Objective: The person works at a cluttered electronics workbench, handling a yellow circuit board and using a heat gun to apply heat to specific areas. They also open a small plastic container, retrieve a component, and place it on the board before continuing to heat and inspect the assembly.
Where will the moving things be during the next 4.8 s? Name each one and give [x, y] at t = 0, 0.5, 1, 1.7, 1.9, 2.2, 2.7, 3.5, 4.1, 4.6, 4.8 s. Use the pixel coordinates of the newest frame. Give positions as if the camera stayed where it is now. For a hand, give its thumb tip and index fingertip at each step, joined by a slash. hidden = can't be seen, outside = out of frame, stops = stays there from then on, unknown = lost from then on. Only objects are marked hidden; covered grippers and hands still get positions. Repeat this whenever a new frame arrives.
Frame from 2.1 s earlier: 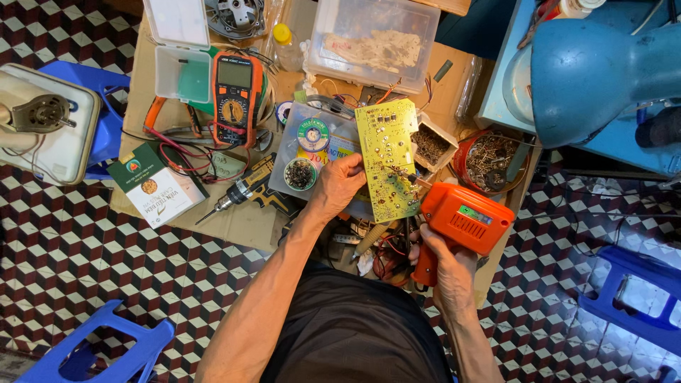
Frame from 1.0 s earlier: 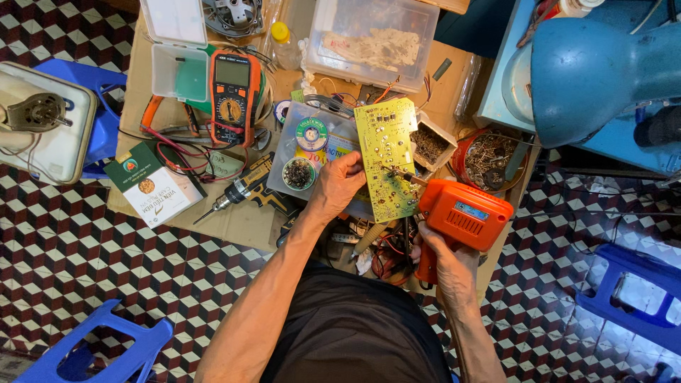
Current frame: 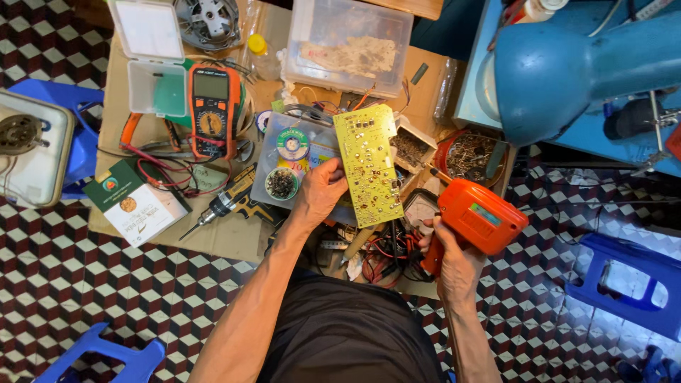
orange soldering heat gun: [475, 221] [450, 185] [466, 202] [448, 220] stops
right hand: [438, 225]/[440, 217] [425, 198]/[435, 200] [436, 213]/[449, 208] [414, 233]/[416, 223] stops

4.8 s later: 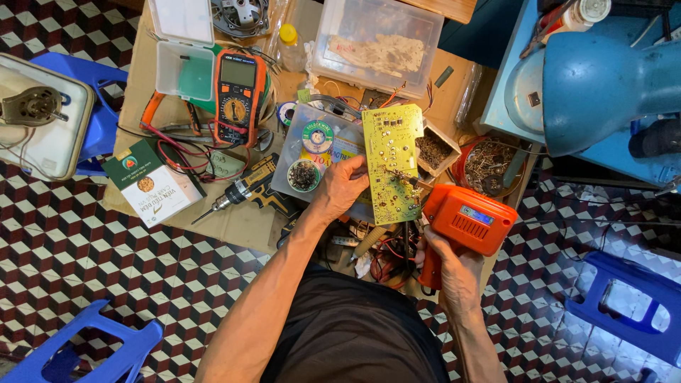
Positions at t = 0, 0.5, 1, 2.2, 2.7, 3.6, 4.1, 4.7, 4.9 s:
yellow circuit board: [393, 164] [390, 164] [392, 167] [427, 146] [427, 146] [427, 146] [427, 146] [378, 149] [386, 151]
orange soldering heat gun: [465, 226] [463, 226] [465, 229] [488, 197] [486, 187] [488, 175] [489, 181] stops
tiny electronic component: hidden hidden hidden [416, 192] [422, 179] [433, 185] [429, 213] [430, 262] [418, 266]
left hand: [376, 174]/[379, 169] [375, 175]/[379, 166] [374, 175]/[370, 168] [416, 202]/[410, 194] [426, 186]/[420, 183] [434, 192]/[424, 188] [433, 223]/[422, 218] [387, 200]/[361, 152] [378, 197]/[369, 161]
right hand: [430, 234]/[431, 226] [429, 235]/[431, 225] [433, 236]/[434, 226] [482, 194]/[460, 199] [485, 189]/[461, 196] [486, 187]/[475, 191] [434, 222]/[426, 207] [440, 268]/[438, 264] [426, 273]/[424, 266]

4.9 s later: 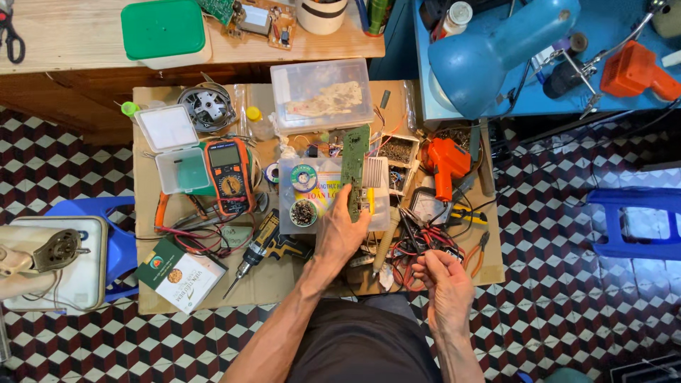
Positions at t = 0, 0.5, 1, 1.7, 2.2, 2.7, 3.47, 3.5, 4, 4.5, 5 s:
yellow circuit board: [354, 170] [357, 155] [374, 138] [374, 128] [371, 130] [369, 135] [367, 138] [368, 137] [375, 129] [402, 122] [365, 143]
tiny electronic component: [426, 253] [407, 197] [411, 162] hidden hidden hidden hidden hidden hidden hidden hidden
left hand: [365, 209]/[346, 183] [345, 194]/[354, 177] [364, 179]/[370, 158] [364, 173]/[368, 160] [361, 167]/[368, 159] [362, 171]/[367, 161] [360, 171]/[366, 164] [360, 172]/[366, 164] [371, 175]/[372, 161] [386, 187]/[391, 163] [359, 203]/[362, 184]
right hand: [434, 256]/[431, 251] [418, 201]/[411, 196] [419, 166]/[413, 160] [386, 167]/[386, 157] [378, 176]/[381, 160] [379, 177]/[381, 162] [378, 182]/[378, 167] [378, 181]/[379, 167] [390, 179]/[389, 164] [398, 198]/[401, 184] [373, 215]/[373, 200]

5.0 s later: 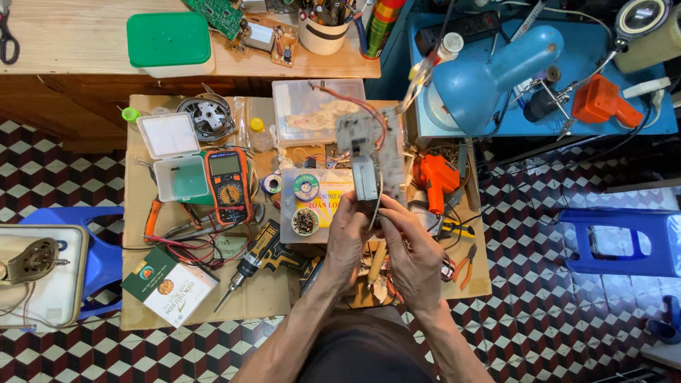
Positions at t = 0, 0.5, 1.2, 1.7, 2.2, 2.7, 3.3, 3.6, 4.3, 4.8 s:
yellow circuit board: [372, 157] [343, 194] stops
tiny electronic component: hidden [402, 217] [417, 224] [400, 221] [369, 229] [340, 242] [203, 269] [170, 296] [253, 275] [299, 242]
left hand: [366, 214]/[369, 196] [344, 223]/[346, 213] [409, 230]/[412, 223] [398, 226]/[395, 224] [369, 231]/[365, 230] [338, 245]/[337, 244] [200, 274]/[204, 276] [167, 297]/[171, 300] [249, 278]/[254, 277] [297, 249]/[299, 245]
right hand: [386, 224]/[385, 209] [413, 223]/[406, 219] [425, 231]/[420, 220] [466, 261]/[460, 257] [440, 276]/[438, 285] [397, 280]/[399, 281] [376, 278]/[381, 282] [357, 294]/[365, 295] [304, 310]/[304, 279] [373, 265]/[378, 253]

